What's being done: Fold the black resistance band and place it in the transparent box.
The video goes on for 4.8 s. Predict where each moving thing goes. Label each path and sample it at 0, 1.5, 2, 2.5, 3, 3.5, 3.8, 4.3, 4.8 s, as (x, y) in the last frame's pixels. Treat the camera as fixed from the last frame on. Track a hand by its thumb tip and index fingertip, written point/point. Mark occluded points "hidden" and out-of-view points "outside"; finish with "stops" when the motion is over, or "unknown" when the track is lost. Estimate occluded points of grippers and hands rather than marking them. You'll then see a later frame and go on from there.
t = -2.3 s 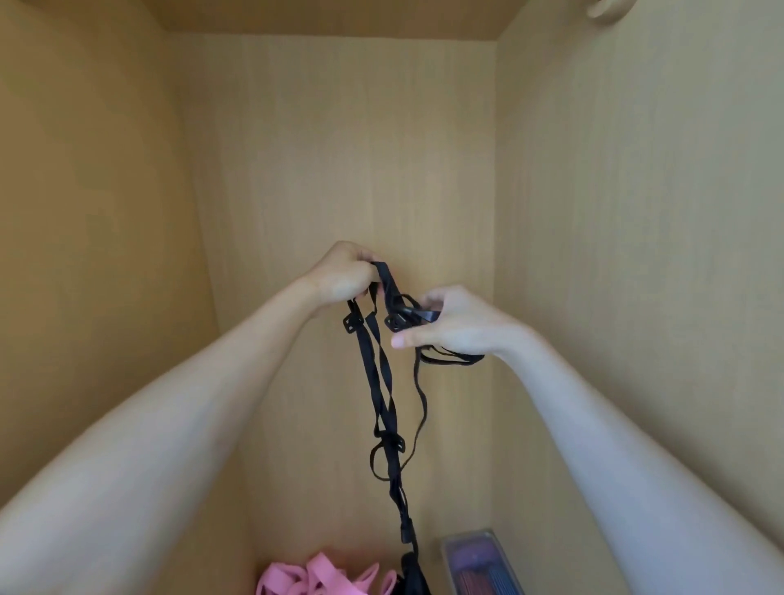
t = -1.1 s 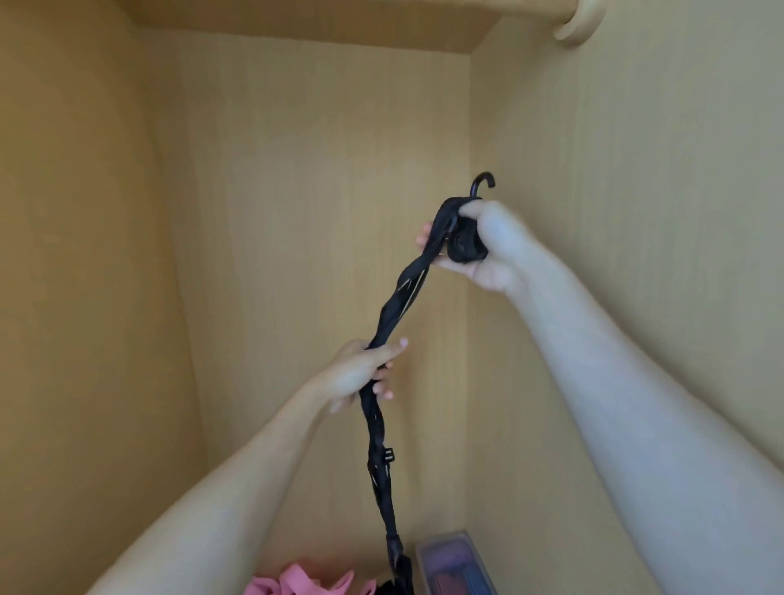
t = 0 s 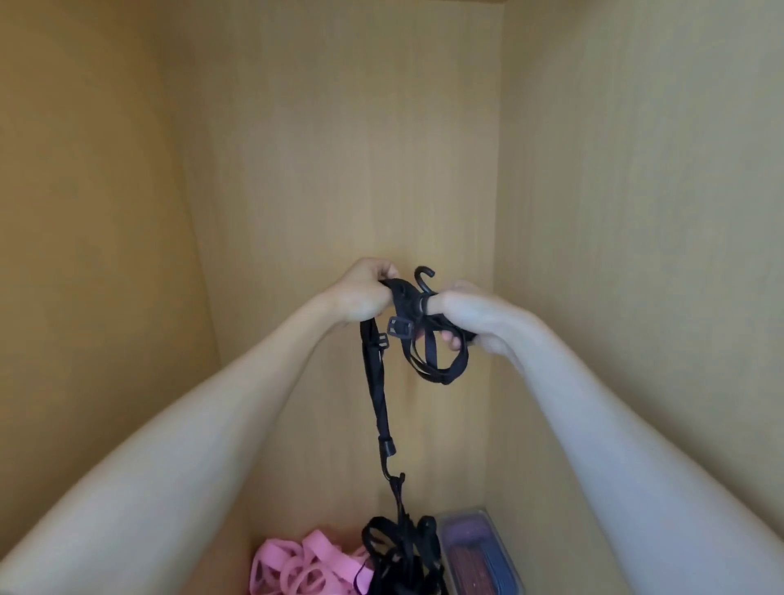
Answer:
black hooked resistance band: (404, 329) (418, 330) (440, 448) (437, 477) (422, 504) (423, 501) (393, 571) (398, 533) (423, 496)
left hand: (385, 298)/(395, 293) (382, 479)/(391, 488) (339, 509)/(353, 513) (285, 476)/(285, 469) (315, 432)/(320, 436) (342, 398)/(344, 406) (337, 378)/(350, 388) (379, 365)/(391, 372) (412, 394)/(428, 393)
right hand: (421, 319)/(415, 324) (418, 293)/(411, 305) (433, 420)/(434, 423) (487, 463)/(491, 458) (473, 441)/(481, 437) (467, 463)/(461, 455) (464, 407)/(455, 426) (466, 379)/(447, 395) (449, 371)/(423, 362)

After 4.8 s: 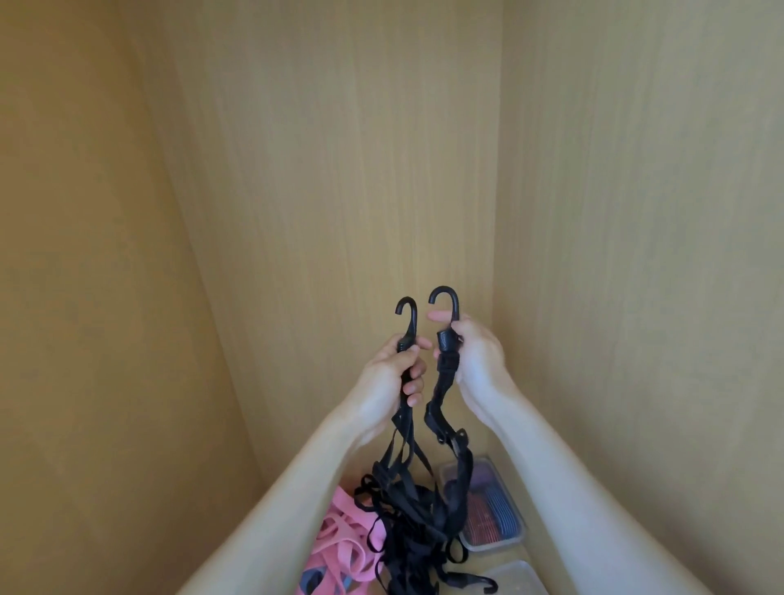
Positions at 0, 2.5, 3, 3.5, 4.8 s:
black hooked resistance band: (429, 448) (491, 483) (491, 473) (478, 459) (373, 419)
right hand: (453, 324)/(425, 316) (409, 432)/(435, 453) (436, 442)/(447, 455) (445, 436)/(462, 442) (351, 479)/(366, 513)

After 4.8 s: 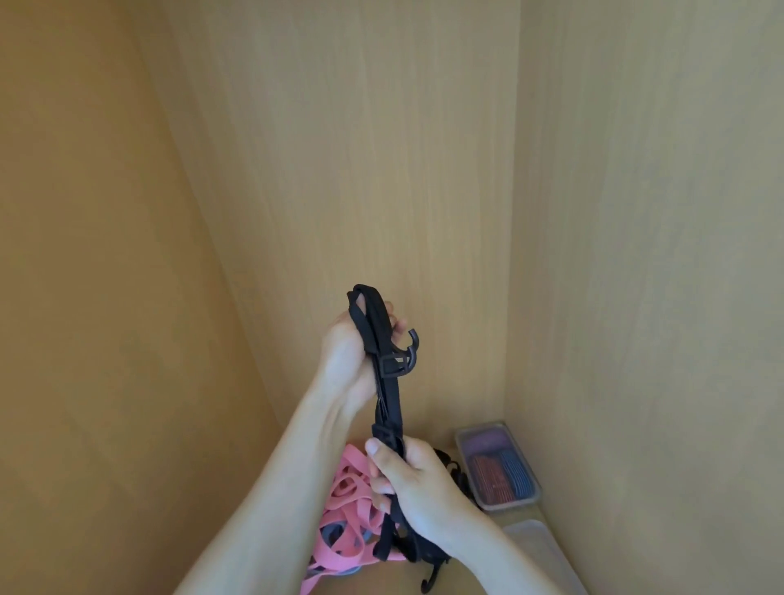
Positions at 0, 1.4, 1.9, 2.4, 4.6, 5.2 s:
black hooked resistance band: (386, 386) (398, 405) (416, 401) (438, 446) (426, 519) outside
left hand: (363, 297)/(388, 305) (377, 358)/(393, 360) (396, 366)/(411, 360) (430, 411)/(436, 413) (400, 506)/(410, 496) outside
right hand: (365, 444)/(381, 476) (387, 471)/(405, 453) (431, 459)/(434, 475) (471, 436)/(457, 441) (429, 550)/(436, 512) outside

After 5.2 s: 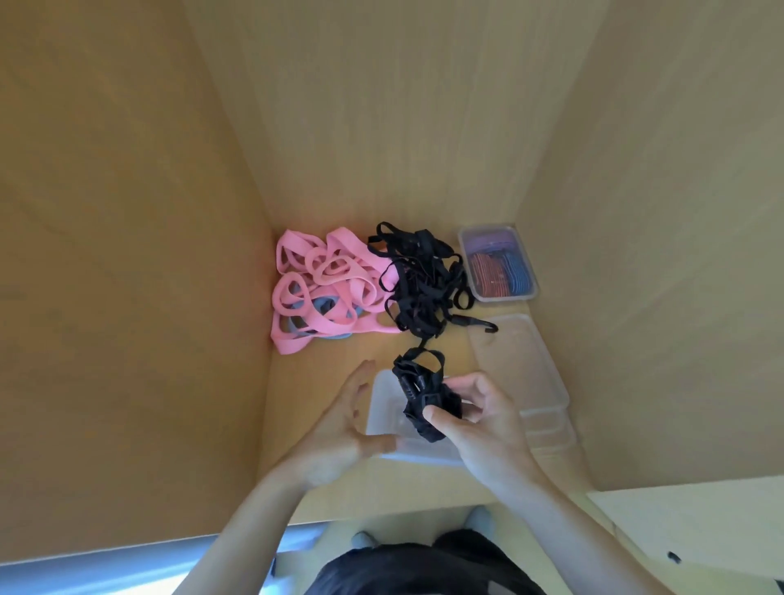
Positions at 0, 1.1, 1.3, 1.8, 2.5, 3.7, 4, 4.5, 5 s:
black hooked resistance band: (425, 395) (382, 417) (386, 417) (393, 417) (422, 402) stops
black hooked resistance band: (424, 282) (424, 282) (424, 282) (424, 282) (424, 282) (454, 223) (466, 230) (459, 199) (506, 67)
tangled black resistance band: (421, 285) (421, 285) (421, 285) (421, 285) (421, 285) (440, 299) (446, 303) (436, 295) (451, 298)
left hand: (405, 449)/(379, 364) (414, 457)/(375, 366) (414, 454)/(376, 366) (412, 461)/(414, 378) (397, 404)/(388, 357) (419, 334)/(405, 324) (401, 314)/(404, 317) (398, 243)/(391, 250) (458, 200)/(443, 177)
right hand: (427, 412)/(443, 393) (418, 415)/(422, 419) (422, 411)/(423, 414) (418, 410)/(427, 410) (451, 315)/(458, 325) (491, 137)/(481, 154) (511, 132)/(499, 150) (510, 96)/(495, 112) outside

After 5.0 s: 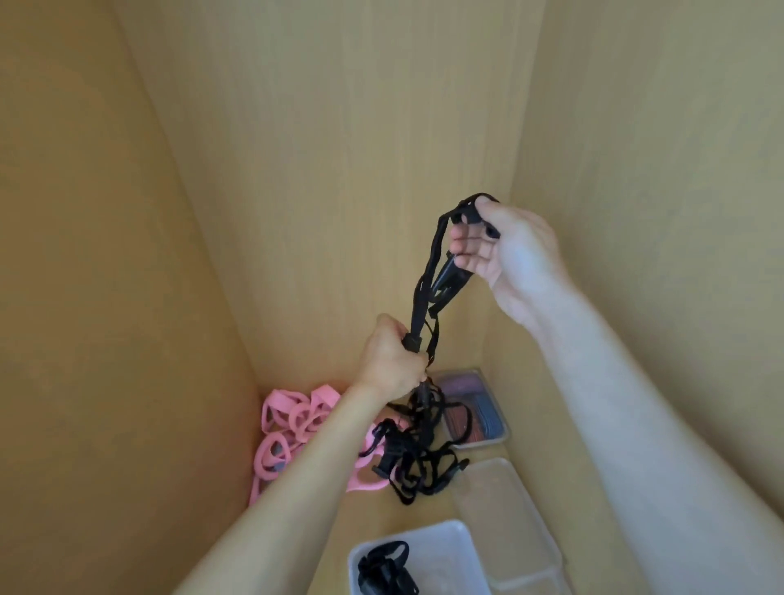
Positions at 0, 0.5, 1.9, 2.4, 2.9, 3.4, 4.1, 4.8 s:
black hooked resistance band: (435, 276) (431, 313) (464, 208) (454, 244) (472, 276) (486, 383) (439, 409) (453, 408)
tangled black resistance band: (419, 454) (424, 444) (408, 526) stops
left hand: (420, 359)/(406, 342) (393, 257)/(369, 225) (465, 373)/(456, 359) (378, 378)/(379, 372) (367, 368)/(365, 358) (385, 327)/(370, 317) (415, 340)/(423, 354) (395, 343)/(399, 354)
right hand: (474, 205)/(462, 218) (485, 282)/(490, 319) outside outside (543, 24)/(535, 84) (478, 259)/(475, 277) (425, 341)/(411, 364) (441, 428)/(438, 431)

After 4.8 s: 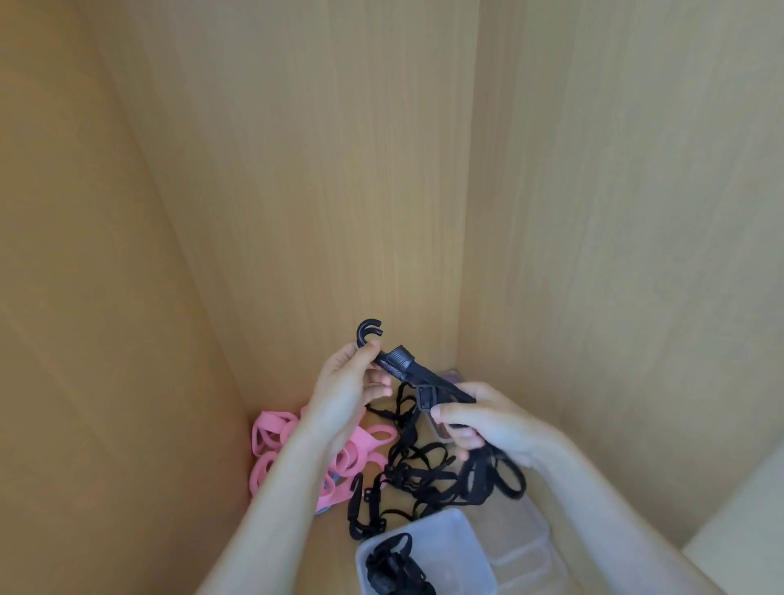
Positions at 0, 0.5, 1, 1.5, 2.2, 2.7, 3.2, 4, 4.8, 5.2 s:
black hooked resistance band: (439, 399) (443, 401) (442, 398) (420, 408) (433, 405) (431, 399) (435, 417) (433, 426) (454, 468) (438, 477)
left hand: (381, 346)/(386, 355) (424, 431)/(437, 386) (419, 420)/(418, 418) (380, 390)/(404, 384) (399, 402)/(405, 390) (425, 420)/(413, 428) (415, 430)/(419, 437) (410, 407)/(434, 406) unknown
right hand: (430, 415)/(427, 418) (451, 418)/(460, 413) (458, 416)/(474, 412) (412, 424)/(410, 432) (441, 417)/(447, 433) (452, 391)/(464, 391) (456, 420)/(475, 439) (446, 464)/(420, 457) (484, 460)/(471, 451) (469, 467)/(443, 458)

